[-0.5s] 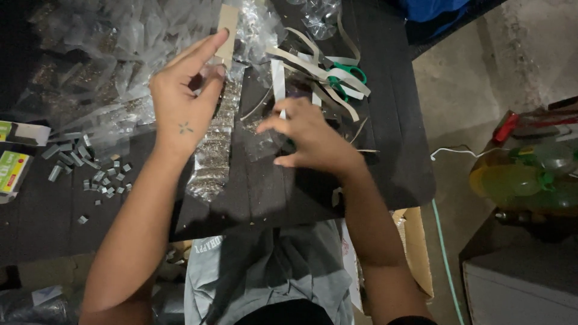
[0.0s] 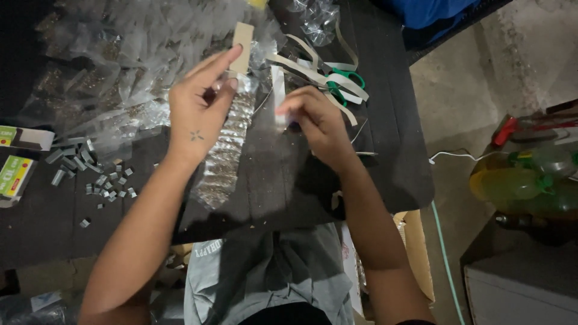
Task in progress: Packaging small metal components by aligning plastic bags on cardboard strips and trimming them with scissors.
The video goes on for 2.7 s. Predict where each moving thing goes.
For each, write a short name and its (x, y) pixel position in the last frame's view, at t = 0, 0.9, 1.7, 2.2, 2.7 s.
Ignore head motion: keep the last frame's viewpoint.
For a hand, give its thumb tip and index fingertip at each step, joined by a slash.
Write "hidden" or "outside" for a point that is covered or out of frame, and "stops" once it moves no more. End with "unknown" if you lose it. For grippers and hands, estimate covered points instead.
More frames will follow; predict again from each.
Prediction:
cardboard strip with attached plastic packets: (230, 122) (261, 144) (262, 147) (251, 157) (250, 159)
small clear plastic packet: (271, 129) (277, 114) (278, 113) (273, 124) (272, 126)
small purple stapler: (301, 103) (301, 103) (301, 103) (305, 108) (299, 117)
left hand: (232, 81)/(234, 50) (268, 104)/(281, 78) (266, 105)/(280, 81) (267, 115)/(285, 92) (267, 116)/(286, 93)
right hand: (294, 118)/(281, 116) (290, 105)/(295, 91) (289, 118)/(308, 95) (290, 124)/(291, 97) (284, 138)/(289, 110)

